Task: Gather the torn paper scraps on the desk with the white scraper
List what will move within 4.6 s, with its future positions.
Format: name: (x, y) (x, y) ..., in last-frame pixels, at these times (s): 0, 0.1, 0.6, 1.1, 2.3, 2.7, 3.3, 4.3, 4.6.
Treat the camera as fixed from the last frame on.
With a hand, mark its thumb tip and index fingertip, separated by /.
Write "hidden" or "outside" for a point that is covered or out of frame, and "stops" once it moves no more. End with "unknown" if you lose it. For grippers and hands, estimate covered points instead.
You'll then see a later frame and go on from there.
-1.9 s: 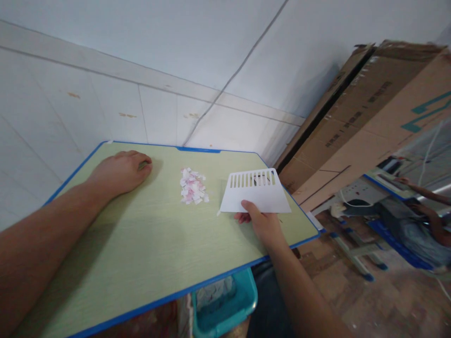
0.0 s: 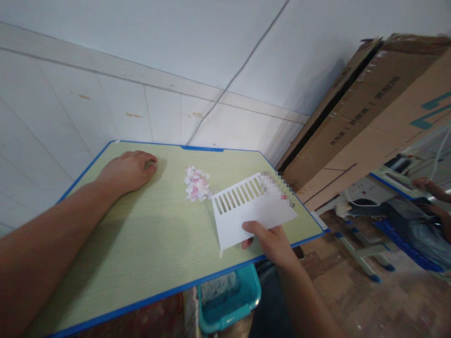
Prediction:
white slotted plastic scraper: (250, 209) (250, 211) (248, 215) (249, 216) (247, 178) (249, 185) (239, 203) (243, 215) (238, 217)
small white paper scrap: (221, 253) (223, 258) (228, 270) hidden hidden hidden hidden hidden hidden
right hand: (242, 225)/(245, 238) (242, 226)/(244, 237) (243, 230)/(247, 237) (244, 232)/(250, 239) (234, 192)/(237, 200) (234, 198)/(238, 212) (223, 218)/(226, 237) (226, 231)/(228, 258) (220, 236)/(223, 262)

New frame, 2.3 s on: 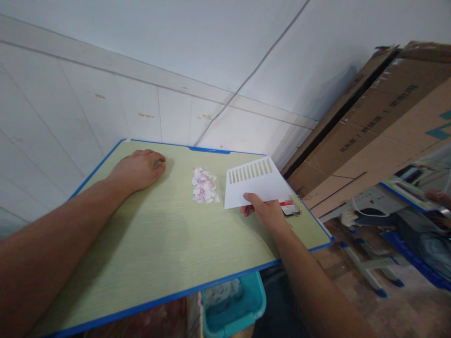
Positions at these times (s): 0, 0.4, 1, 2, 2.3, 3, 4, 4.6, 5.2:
white slotted plastic scraper: (255, 182) (257, 189) (247, 207) (250, 220) (246, 221) (239, 232) (235, 228) (223, 232) (258, 197)
left hand: (163, 163)/(162, 161) (162, 164)/(163, 162) (164, 166)/(166, 162) (165, 165)/(165, 162) (165, 165)/(166, 163) (166, 165)/(166, 162) (164, 165)/(166, 164) (158, 167)/(157, 166) (148, 175)/(151, 174)
right hand: (241, 195)/(244, 204) (241, 202)/(245, 216) (230, 221)/(232, 241) (233, 235)/(235, 263) (227, 239)/(229, 266) (220, 252)/(226, 275) (214, 246)/(220, 273) (210, 259)/(211, 284) (239, 205)/(239, 215)

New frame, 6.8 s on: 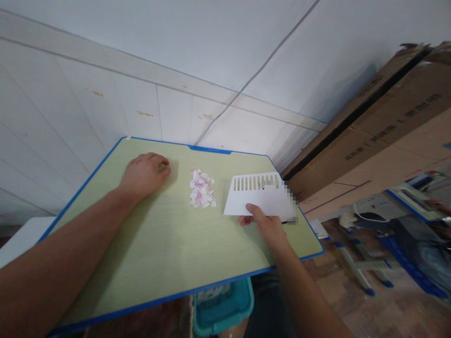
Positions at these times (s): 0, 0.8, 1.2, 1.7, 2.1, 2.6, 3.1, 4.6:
white slotted plastic scraper: (258, 195) (265, 213) (256, 227) (247, 240) (238, 248) (237, 251) (229, 255) (259, 235)
right hand: (243, 202)/(242, 215) (249, 221)/(246, 237) (238, 234)/(234, 254) (225, 248)/(221, 271) (215, 261)/(213, 290) (215, 264)/(211, 288) (209, 272)/(206, 294) (242, 241)/(236, 267)

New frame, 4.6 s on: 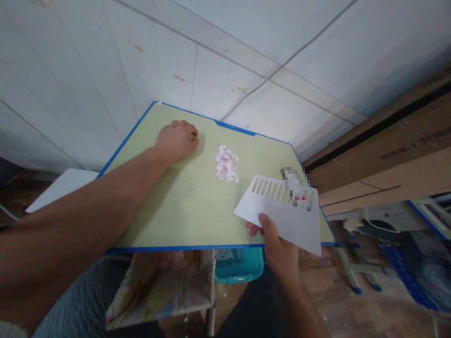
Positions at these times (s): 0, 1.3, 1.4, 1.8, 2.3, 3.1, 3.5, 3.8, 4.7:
white slotted plastic scraper: (279, 211) (266, 219) (262, 222) (251, 227) (249, 225) (256, 209) (274, 176) (271, 179) (264, 199)
squarish white paper scrap: hidden hidden hidden hidden hidden hidden (234, 179) (234, 185) (220, 214)
right hand: (261, 214)/(252, 235) (245, 220)/(238, 246) (242, 224)/(235, 249) (232, 233)/(225, 256) (232, 234)/(224, 258) (241, 216)/(239, 243) (257, 179)/(252, 192) (255, 183)/(252, 195) (247, 208)/(244, 229)

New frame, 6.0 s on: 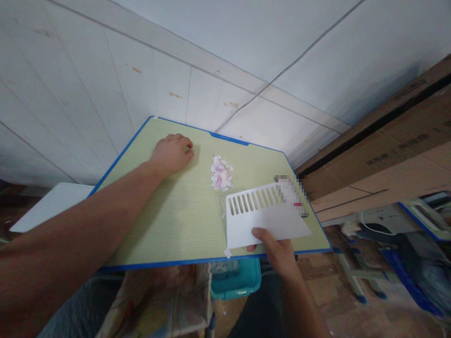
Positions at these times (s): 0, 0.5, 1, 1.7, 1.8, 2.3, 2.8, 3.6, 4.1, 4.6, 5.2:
white slotted plastic scraper: (264, 215) (261, 218) (269, 203) (270, 205) (270, 205) (267, 208) (268, 204) (269, 210) (264, 216) (260, 218) (269, 218)
thin white paper scrap: (223, 215) (223, 215) (223, 215) (226, 217) (226, 218) (223, 213) (224, 213) (225, 224) (220, 243) (217, 249) (232, 250)
right hand: (254, 228)/(256, 244) (252, 230)/(257, 247) (252, 210)/(251, 224) (253, 209)/(249, 224) (252, 210)/(249, 226) (252, 215)/(251, 236) (252, 208)/(246, 226) (252, 217)/(252, 239) (249, 227)/(251, 251) (244, 231)/(248, 251) (254, 231)/(262, 247)

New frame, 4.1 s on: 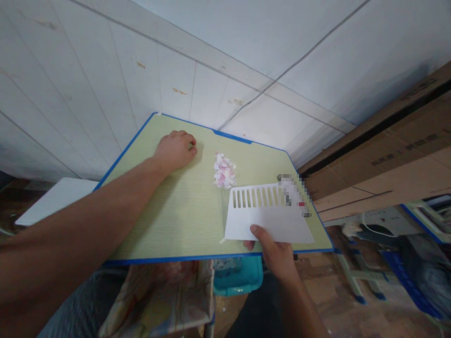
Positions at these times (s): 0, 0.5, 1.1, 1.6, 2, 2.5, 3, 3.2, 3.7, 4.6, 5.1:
white slotted plastic scraper: (266, 214) (263, 216) (272, 216) (273, 216) (278, 219) (278, 217) (279, 217) (277, 219) (279, 221) (264, 224) (269, 227)
thin white paper scrap: (222, 240) (219, 245) (234, 248) (234, 247) (242, 251) (242, 251) (242, 253) (243, 255) hidden hidden hidden
right hand: (251, 225)/(254, 248) (247, 228)/(250, 248) (256, 229)/(265, 245) (259, 227)/(264, 241) (265, 229)/(271, 244) (263, 227)/(270, 245) (264, 228)/(271, 247) (264, 229)/(271, 247) (264, 232)/(269, 241) (248, 238)/(256, 263) (248, 239)/(251, 263)

